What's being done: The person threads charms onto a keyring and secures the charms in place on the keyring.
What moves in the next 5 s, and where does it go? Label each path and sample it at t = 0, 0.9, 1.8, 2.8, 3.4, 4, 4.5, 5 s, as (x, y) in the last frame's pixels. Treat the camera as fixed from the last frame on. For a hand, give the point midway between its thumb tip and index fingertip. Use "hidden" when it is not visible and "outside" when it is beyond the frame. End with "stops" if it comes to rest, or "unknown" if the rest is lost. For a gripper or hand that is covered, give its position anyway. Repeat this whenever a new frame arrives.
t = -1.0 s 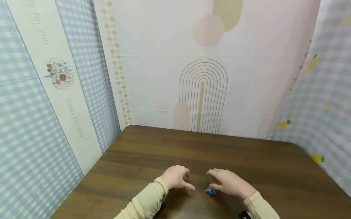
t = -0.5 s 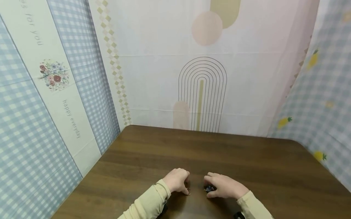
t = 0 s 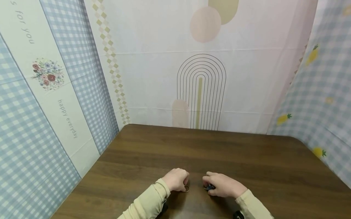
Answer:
metal keyring: (186, 189) (192, 185) (194, 158) (198, 153) (203, 148) stops
small blue charm: (210, 187) (214, 176) (206, 161) (210, 157) (214, 154) stops
left hand: (185, 187) (191, 186) (197, 163) (200, 155) (204, 148) (203, 145) stops
right hand: (208, 189) (211, 179) (198, 160) (201, 155) (206, 152) (205, 150) stops

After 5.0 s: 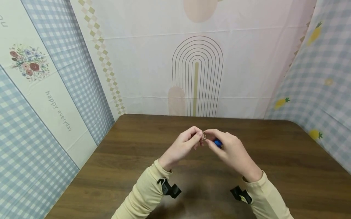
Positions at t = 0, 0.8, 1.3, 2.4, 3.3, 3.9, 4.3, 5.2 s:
metal keyring: (203, 136) (205, 133) (208, 131) (207, 134) (204, 137) (205, 133) (209, 131) (208, 132)
small blue charm: (218, 143) (220, 141) (221, 138) (222, 141) (218, 144) (219, 139) (223, 136) (224, 137)
left hand: (204, 136) (207, 136) (208, 133) (206, 134) (204, 138) (205, 132) (208, 129) (208, 131)
right hand: (206, 139) (210, 135) (212, 132) (212, 134) (208, 138) (211, 134) (215, 132) (214, 136)

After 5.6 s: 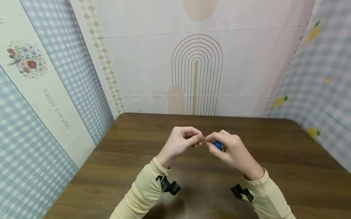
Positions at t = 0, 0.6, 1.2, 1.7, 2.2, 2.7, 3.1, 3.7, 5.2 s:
metal keyring: (203, 140) (199, 148) (198, 151) (195, 151) (204, 138) (209, 137) (205, 141) stops
small blue charm: (218, 145) (216, 152) (213, 156) (212, 156) (221, 146) (225, 141) (221, 145) (219, 148) (219, 148)
left hand: (204, 138) (200, 146) (199, 149) (198, 147) (203, 138) (208, 135) (206, 138) (200, 141) (203, 141)
right hand: (208, 145) (205, 151) (204, 152) (202, 153) (210, 141) (215, 137) (212, 145) (210, 146) (208, 143)

